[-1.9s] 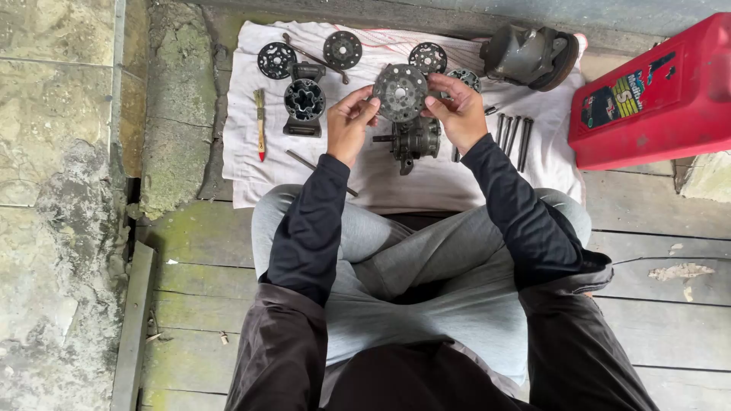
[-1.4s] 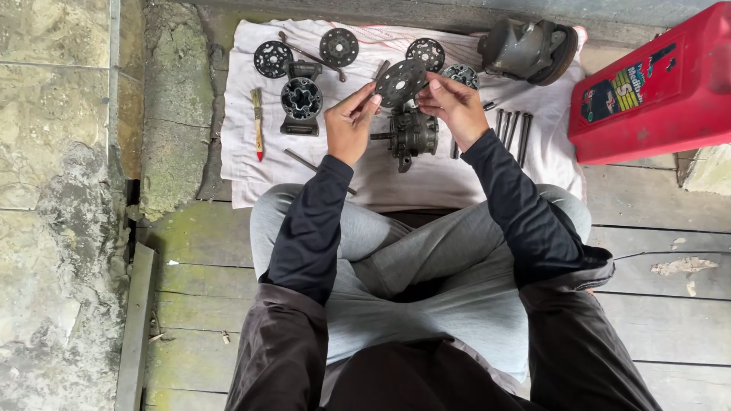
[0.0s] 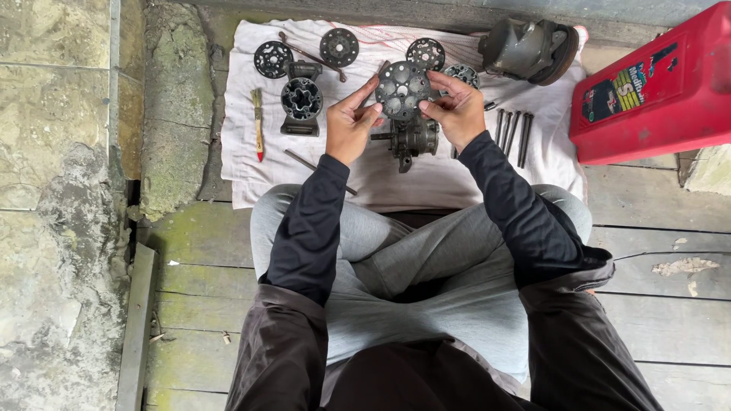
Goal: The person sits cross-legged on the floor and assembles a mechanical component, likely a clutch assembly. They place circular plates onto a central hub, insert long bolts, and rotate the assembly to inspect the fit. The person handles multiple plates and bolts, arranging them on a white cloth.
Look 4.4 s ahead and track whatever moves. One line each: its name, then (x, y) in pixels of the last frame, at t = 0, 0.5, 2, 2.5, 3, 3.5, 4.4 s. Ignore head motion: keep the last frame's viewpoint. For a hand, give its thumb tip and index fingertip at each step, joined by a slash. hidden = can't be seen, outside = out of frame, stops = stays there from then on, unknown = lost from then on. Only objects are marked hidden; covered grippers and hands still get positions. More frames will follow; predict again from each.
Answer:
left hand: (380, 109)/(375, 80) (379, 109)/(373, 83) (377, 106)/(372, 95) (376, 105)/(371, 89) (380, 109)/(387, 97) (384, 117)/(371, 81) (381, 104)/(376, 97)
right hand: (423, 107)/(429, 73) (421, 107)/(428, 72) (432, 102)/(418, 75) (427, 100)/(420, 71) (428, 96)/(432, 73) (426, 102)/(434, 70) (433, 81)/(435, 83)

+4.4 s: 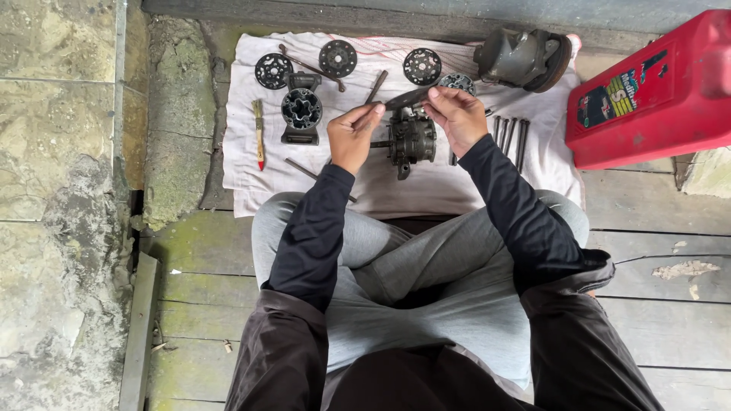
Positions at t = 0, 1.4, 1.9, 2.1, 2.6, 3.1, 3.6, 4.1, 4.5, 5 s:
left hand: (381, 111)/(377, 104) (382, 116)/(374, 93) (381, 116)/(375, 91) (380, 116)/(376, 96) (378, 111)/(377, 103) (359, 103)/(360, 89) (385, 116)/(382, 110) (373, 105)/(378, 105) (383, 111)/(384, 116) (386, 117)/(386, 117)
right hand: (433, 88)/(435, 90) (403, 147)/(410, 77) (402, 144)/(415, 75) (404, 139)/(421, 71) (405, 140)/(413, 76) (411, 132)/(424, 68) (407, 142)/(416, 73) stops

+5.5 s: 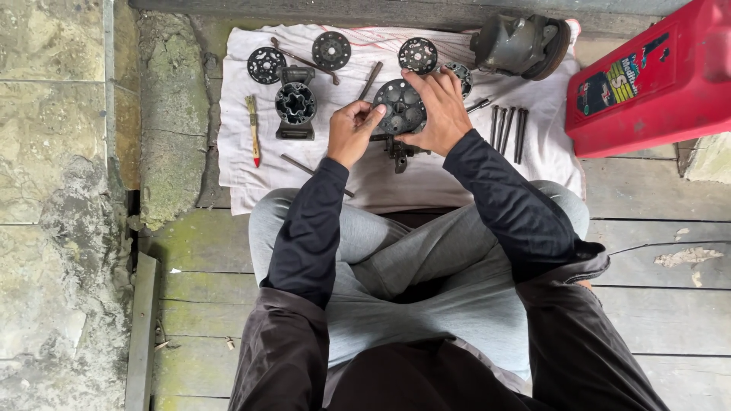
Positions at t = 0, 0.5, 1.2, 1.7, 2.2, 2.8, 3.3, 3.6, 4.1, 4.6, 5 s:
round metal valve plate with petal pattern: (400, 107) (401, 105) (411, 93) (433, 72) (423, 95) (385, 80) (383, 79) (402, 93) (407, 97) (422, 85) (448, 67)
left hand: (383, 110)/(378, 118) (381, 110)/(381, 115) (338, 90)/(370, 98) (371, 105)/(366, 101) (388, 112)/(400, 112) (361, 100)/(363, 102) (360, 95)/(362, 93) (379, 106)/(380, 102) (385, 109)/(385, 106) (384, 106)/(385, 105) (376, 104)/(376, 102)
right hand: (404, 137)/(404, 72) (404, 136)/(407, 69) (406, 128)/(424, 54) (423, 108)/(468, 37) (426, 137)/(428, 59) (444, 99)/(458, 39) (445, 92)/(468, 55) (397, 139)/(407, 62) (405, 128)/(422, 52) (413, 115)/(443, 36) (436, 104)/(478, 20)

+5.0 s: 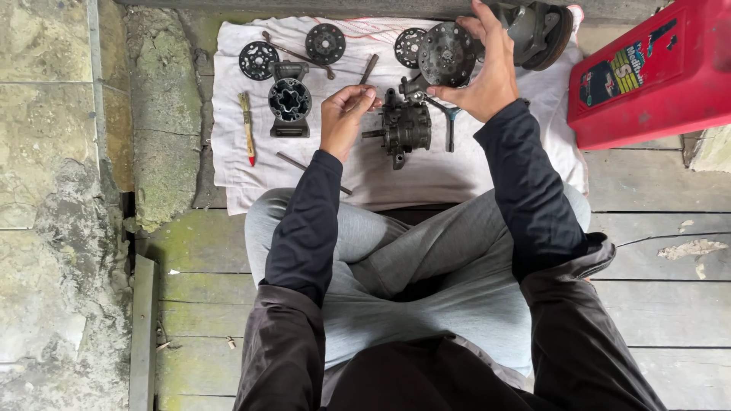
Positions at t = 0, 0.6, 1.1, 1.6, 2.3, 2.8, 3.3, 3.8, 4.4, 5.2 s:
round metal valve plate with petal pattern: (447, 55) (485, 32) (421, 76) (406, 91) (407, 95) (405, 92) (385, 76) (373, 67) (376, 56) (390, 52)
left hand: (373, 95)/(373, 93) (367, 93)/(370, 88) (378, 93)/(392, 96) (379, 98)/(381, 95) (384, 102)/(384, 100) (382, 101)/(382, 97) (363, 89)/(363, 87) (354, 80)/(356, 81) (358, 72)/(361, 72) (373, 67)/(375, 65)
right hand: (434, 94)/(478, 5) (464, 71)/outside (423, 112)/(435, 46) (415, 130)/(418, 47) (407, 132)/(405, 59) (408, 129)/(410, 51) (443, 114)/(430, 84) (438, 130)/(433, 114) (431, 128)/(430, 118) (431, 131)/(429, 121)

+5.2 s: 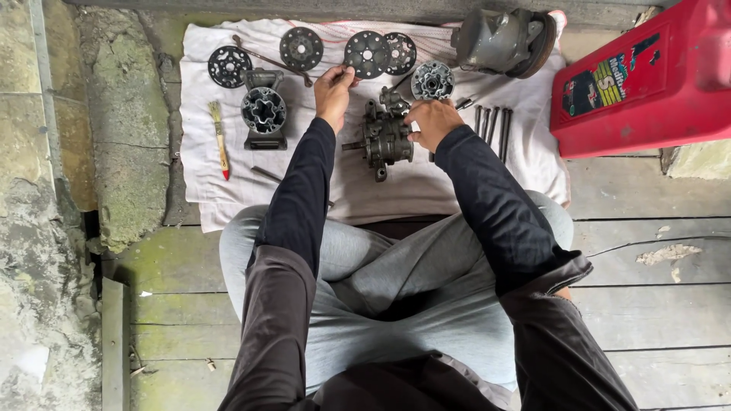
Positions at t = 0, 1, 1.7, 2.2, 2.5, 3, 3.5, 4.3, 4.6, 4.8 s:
round metal valve plate with petal pattern: (368, 55) (361, 70) (361, 75) (360, 74) (364, 78) (370, 80) (354, 62) stops
long T-handle socket wrench: (270, 175) (270, 175) (270, 175) (270, 175) (270, 175) (270, 175) (270, 175) (298, 111) (303, 110) (296, 102)
left hand: (350, 71)/(353, 68) (347, 80)/(346, 79) (348, 84)/(346, 85) (345, 82)/(343, 80) (350, 81)/(350, 62) (367, 70)/(382, 54) (338, 88)/(337, 84) (297, 126)/(292, 126) (308, 135)/(295, 126) (308, 130)/(282, 118)
right hand: (411, 137)/(409, 127) (411, 141)/(408, 130) (438, 129)/(427, 116) (447, 129)/(431, 113) (465, 122)/(438, 110) (459, 127)/(431, 113) (421, 151)/(419, 99) (392, 157)/(399, 104) (387, 154)/(396, 100) (385, 130)/(397, 100)

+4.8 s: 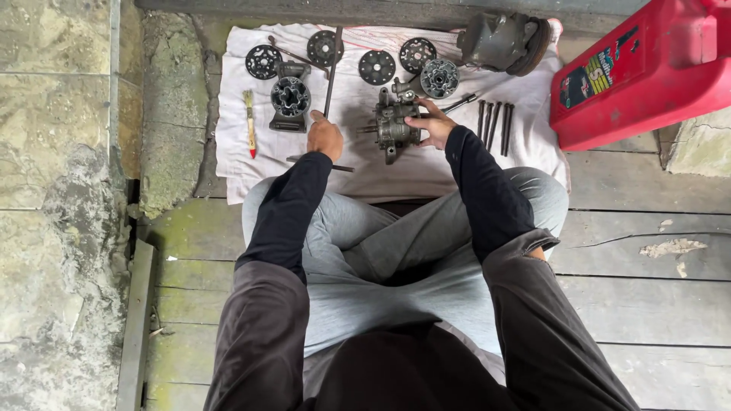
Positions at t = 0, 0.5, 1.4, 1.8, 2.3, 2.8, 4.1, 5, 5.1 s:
long T-handle socket wrench: (328, 98) (344, 80) (352, 83) (344, 91) (337, 97) (342, 103) (349, 110) (357, 83) (357, 83)
metal compressor body with shaft: (396, 123) (394, 125) (390, 116) (393, 110) (390, 117) (392, 118) (392, 115) (393, 105) (394, 104)
left hand: (335, 126)/(314, 114) (336, 106)/(334, 111) (338, 110)/(339, 115) (339, 115)/(339, 121) (350, 113)/(344, 123) (341, 124)/(346, 129) (344, 116)/(350, 126) (368, 101)/(372, 93) (369, 102)/(374, 93)
right hand: (400, 119)/(412, 98) (406, 118)/(418, 106) (407, 115)/(412, 103) (418, 113)/(418, 97) (418, 116)/(415, 100) (407, 117)/(420, 108) (402, 123)/(427, 97) (395, 141)/(420, 95) (398, 140)/(423, 93)

